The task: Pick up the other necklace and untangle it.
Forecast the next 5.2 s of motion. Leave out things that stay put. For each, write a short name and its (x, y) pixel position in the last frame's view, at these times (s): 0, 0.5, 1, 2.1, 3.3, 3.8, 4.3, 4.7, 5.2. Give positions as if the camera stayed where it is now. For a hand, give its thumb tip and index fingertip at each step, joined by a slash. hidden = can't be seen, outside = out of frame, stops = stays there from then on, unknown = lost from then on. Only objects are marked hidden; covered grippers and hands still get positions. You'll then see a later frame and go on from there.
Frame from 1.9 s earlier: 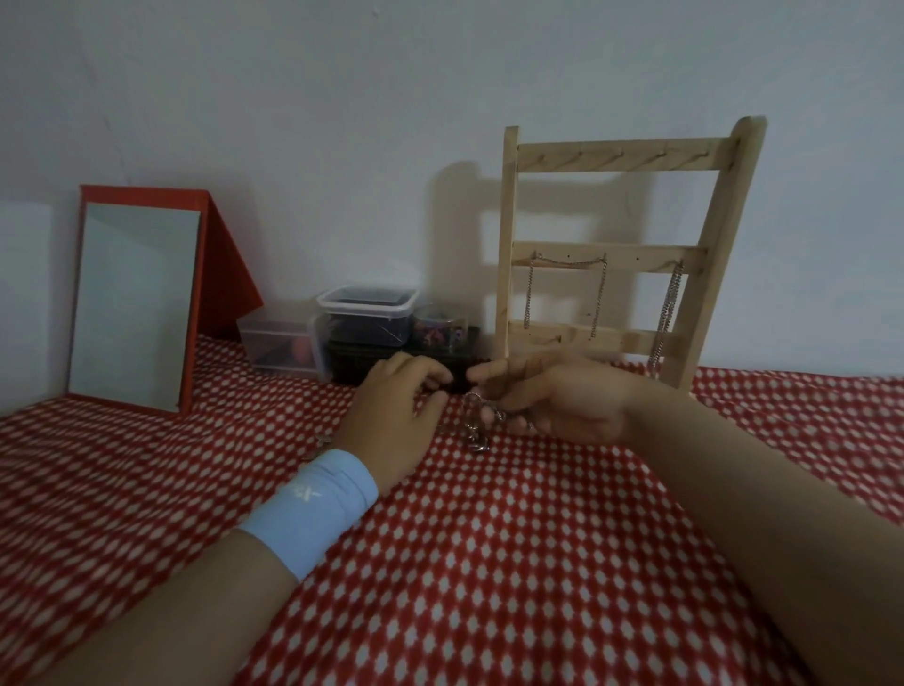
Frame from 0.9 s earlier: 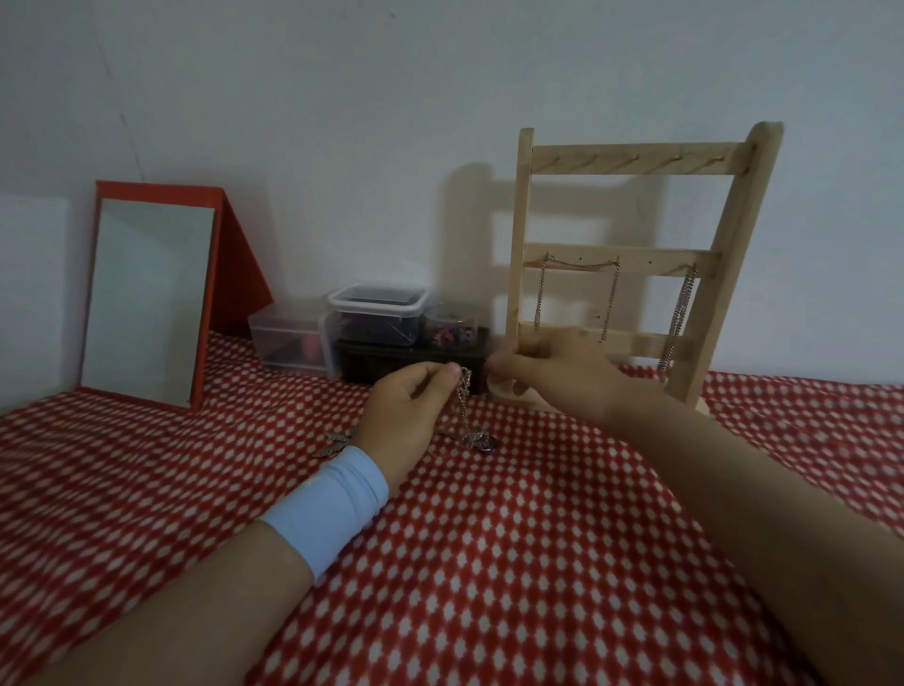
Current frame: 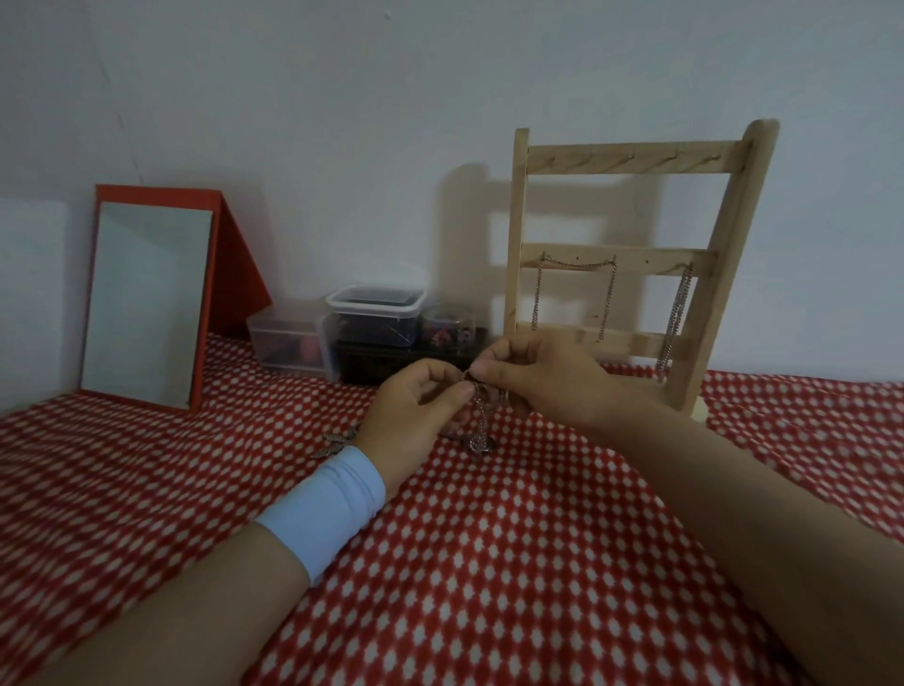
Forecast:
tangled silver chain necklace with pendants: (479, 416) (468, 412) (471, 397) (470, 380) (471, 379) (479, 371) (475, 405) (493, 420) (452, 425)
left hand: (467, 383)/(471, 384) (447, 366)/(467, 372) (447, 356)/(462, 383) (455, 366)/(436, 343) (471, 385)/(455, 344) (478, 413)/(481, 355) (468, 410)/(463, 378) (477, 409)/(477, 418) (448, 382)/(449, 410)
right hand: (476, 367)/(474, 376) (471, 385)/(462, 383) (505, 336)/(488, 357) (493, 374)/(490, 357) (483, 356)/(516, 321) (488, 349)/(525, 316) (495, 356)/(527, 315) (511, 372)/(522, 357) (480, 448)/(493, 436)

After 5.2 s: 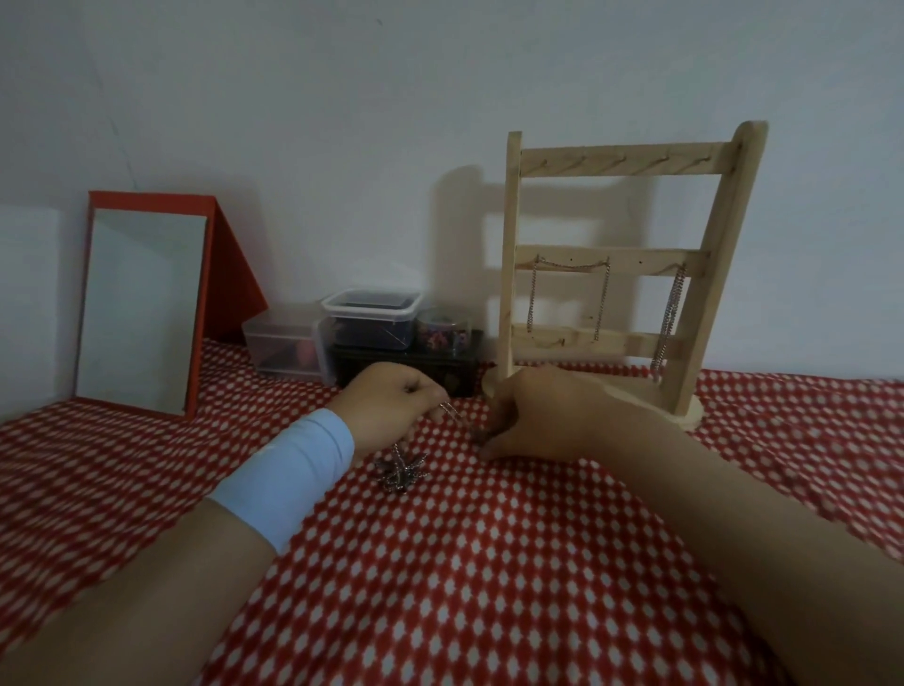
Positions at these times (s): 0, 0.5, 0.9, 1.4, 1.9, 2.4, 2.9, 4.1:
tangled silver chain necklace with pendants: (449, 427) (459, 406) (474, 400) (469, 399) (473, 407) (471, 411) (476, 415) (472, 394)
left hand: (444, 384)/(446, 412) (459, 408)/(460, 428) (456, 385)/(469, 412) (453, 374)/(465, 388) (460, 389)/(475, 406) (452, 371)/(460, 401) (458, 377)/(467, 401) (447, 383)/(452, 403)
right hand: (478, 450)/(491, 438) (527, 351)/(507, 371) (510, 340)/(495, 367) (482, 376)/(478, 390) (479, 370)/(475, 387) (480, 401)/(479, 399) (469, 394)/(474, 390) (506, 359)/(520, 374)

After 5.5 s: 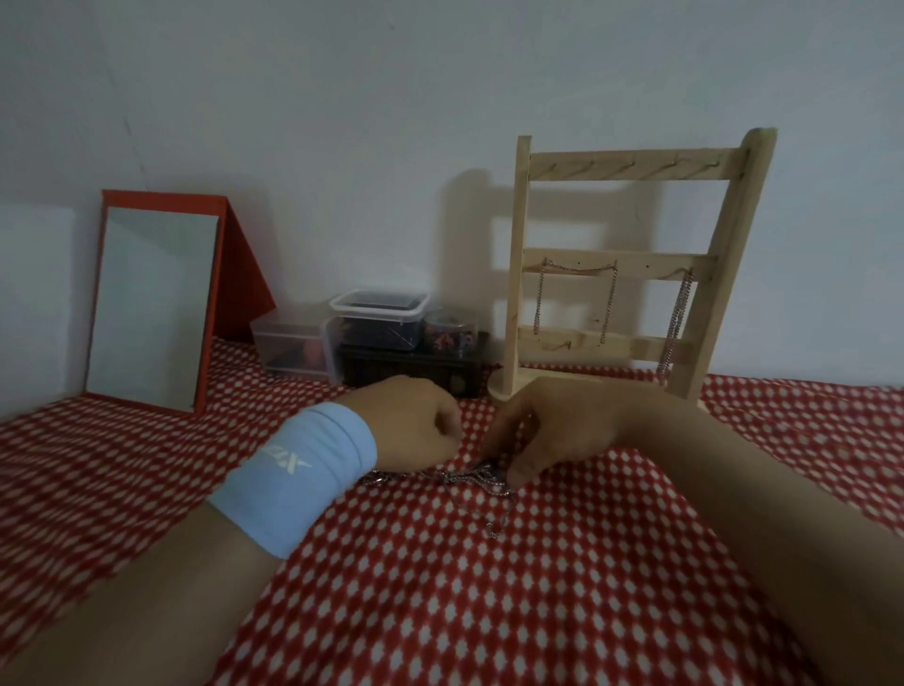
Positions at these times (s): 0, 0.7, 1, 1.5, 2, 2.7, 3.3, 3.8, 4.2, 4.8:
tangled silver chain necklace with pendants: (473, 478) (473, 435) (453, 405) (454, 390) (463, 394) (460, 408) (480, 424) stops
left hand: (461, 438)/(467, 441) (472, 398)/(479, 411) (430, 365)/(447, 381) (407, 324)/(422, 340) (423, 303)/(432, 317) (441, 308)/(447, 323) (462, 344)/(477, 335) (461, 358)/(469, 351) (460, 357)/(472, 349) (470, 379)/(472, 379)
right hand: (500, 475)/(476, 456) (480, 432)/(487, 438) (502, 351)/(491, 364) (508, 380)/(529, 409) (482, 373)/(473, 371) (479, 363)/(463, 377) (479, 361)/(475, 403) (489, 386)/(487, 396) (478, 386)/(484, 418) (480, 372)/(489, 414)

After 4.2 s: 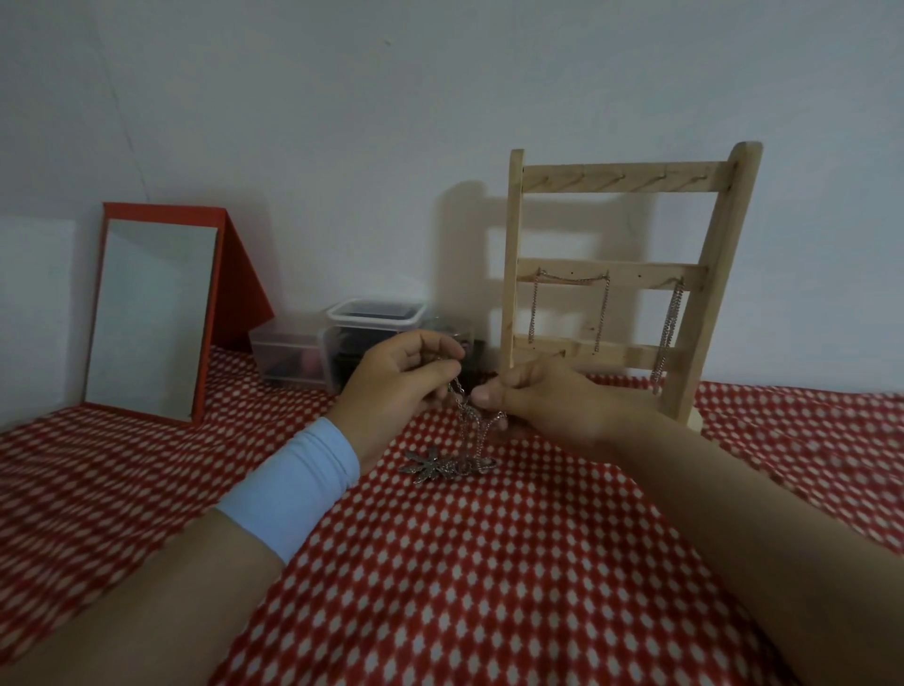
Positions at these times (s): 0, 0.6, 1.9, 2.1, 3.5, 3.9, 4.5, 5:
tangled silver chain necklace with pendants: (469, 434) (471, 437) (465, 458) (476, 431) (472, 453) (467, 431) (460, 401) (472, 439)
left hand: (455, 366)/(466, 359) (464, 388)/(467, 389) (463, 413)/(444, 404) (476, 424)/(474, 406) (429, 438)/(428, 429) (443, 408)/(448, 425) (436, 383)/(437, 408) (442, 418)/(441, 422)
right hand: (472, 395)/(479, 427) (475, 381)/(484, 423) (473, 438)/(474, 440) (478, 389)/(488, 425) (505, 416)/(486, 412) (474, 432)/(468, 430) (491, 385)/(496, 416) (492, 396)/(484, 413)

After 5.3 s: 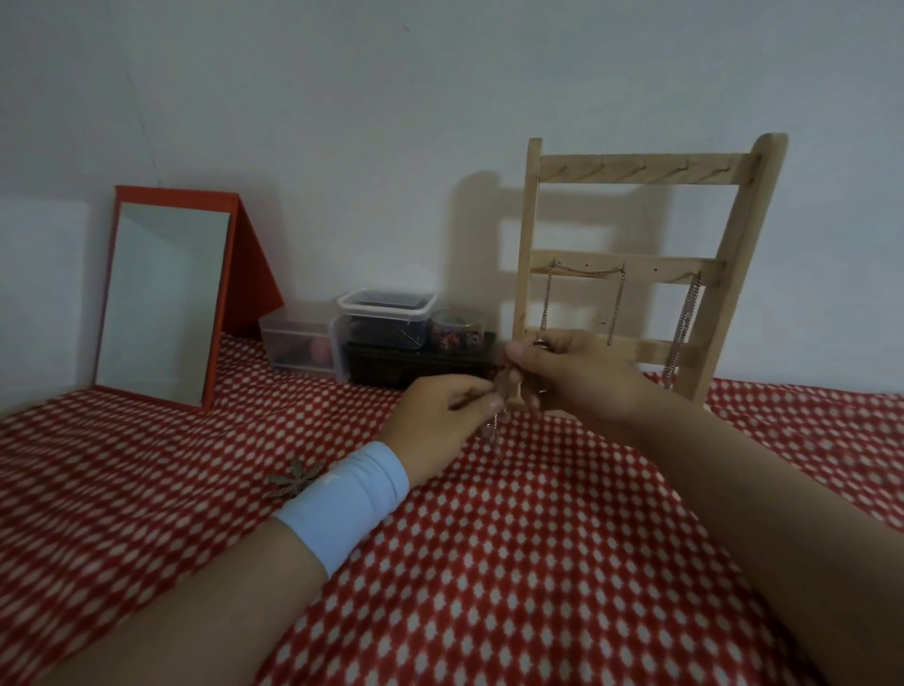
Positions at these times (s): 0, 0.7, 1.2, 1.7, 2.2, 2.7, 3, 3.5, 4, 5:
tangled silver chain necklace with pendants: (496, 413) (481, 422) (490, 421) (487, 397) (484, 395) (488, 407) (487, 406) (476, 401) (473, 403) (487, 418)
left hand: (497, 397)/(511, 396) (481, 390)/(487, 414) (476, 375)/(470, 414) (462, 387)/(471, 399) (436, 350)/(443, 374) (468, 400)/(449, 409) (452, 387)/(441, 382) (435, 415)/(429, 408) (424, 372)/(416, 395) (500, 419)/(494, 403)
right hand: (510, 349)/(504, 369) (489, 391)/(487, 408) (489, 399)/(501, 431) (510, 367)/(506, 372) (522, 385)/(503, 385) (518, 373)/(515, 386) (484, 374)/(491, 405) (506, 364)/(501, 384) (505, 379)/(504, 401) (493, 372)/(486, 383)

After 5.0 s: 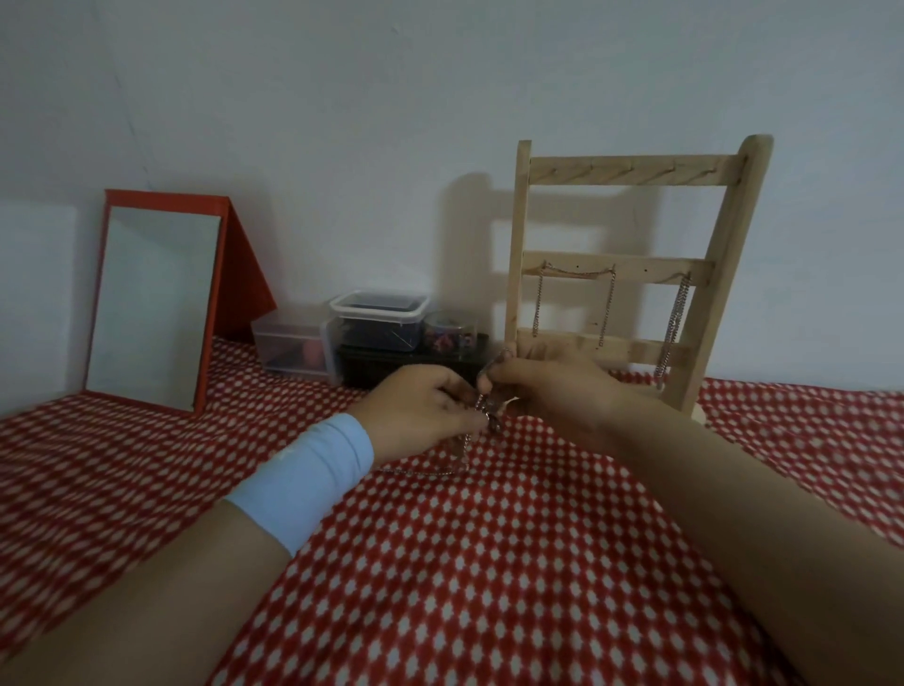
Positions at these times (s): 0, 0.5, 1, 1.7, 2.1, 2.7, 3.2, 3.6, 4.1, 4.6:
tangled silver chain necklace with pendants: (479, 420) (483, 398) (483, 396) (468, 416) (479, 428) (449, 416) (454, 414) (478, 389) (487, 399) (496, 390)
left hand: (492, 421)/(486, 405) (459, 385)/(457, 399) (469, 401)/(464, 412) (481, 384)/(491, 398) (489, 390)/(503, 401) (453, 367)/(479, 369) (454, 369)/(481, 377) (485, 396)/(489, 380) (476, 391)/(490, 401) (493, 369)/(499, 379)
right hand: (485, 373)/(477, 385) (489, 372)/(491, 387) (504, 352)/(505, 392) (491, 366)/(478, 364) (490, 386)/(483, 366) (467, 391)/(468, 388) (486, 382)/(480, 389) (531, 344)/(517, 345) (528, 383)/(515, 385) (503, 378)/(508, 403)

